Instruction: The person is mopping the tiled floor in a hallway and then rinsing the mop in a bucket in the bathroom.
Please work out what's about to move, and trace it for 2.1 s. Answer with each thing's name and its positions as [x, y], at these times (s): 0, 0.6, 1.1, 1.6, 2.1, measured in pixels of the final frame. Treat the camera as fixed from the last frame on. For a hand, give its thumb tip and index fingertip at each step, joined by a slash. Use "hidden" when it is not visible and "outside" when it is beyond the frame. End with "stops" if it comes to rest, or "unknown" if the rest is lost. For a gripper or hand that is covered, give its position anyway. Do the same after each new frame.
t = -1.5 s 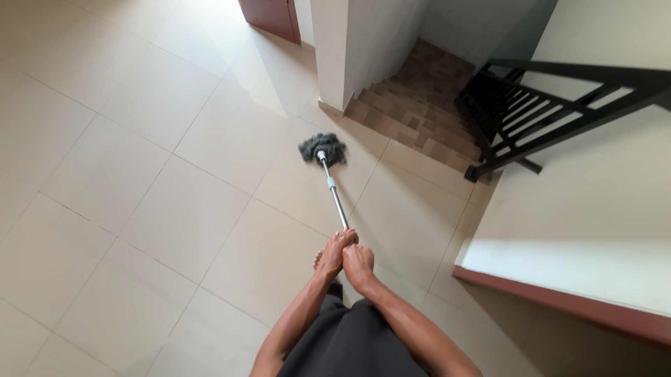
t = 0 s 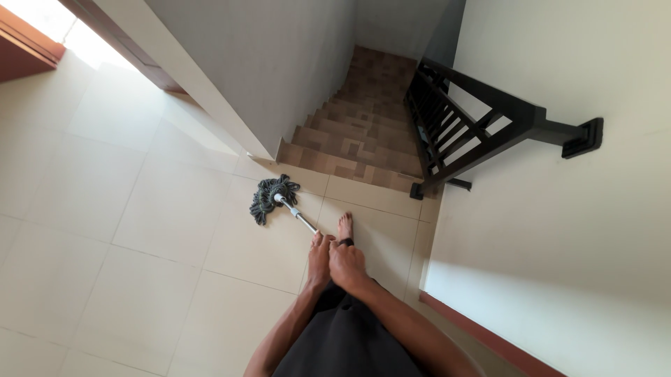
grey string mop with metal handle: [291, 208] [289, 238] [272, 254] [237, 280] [220, 302]
left hand: [336, 246]/[334, 236] [332, 288]/[330, 278] [321, 316]/[313, 297] [284, 348]/[275, 331] [266, 368]/[258, 357]
right hand: [333, 254]/[335, 245] [330, 302]/[333, 290] [325, 332]/[322, 312] [289, 358]/[287, 336] [286, 338]/[283, 331]

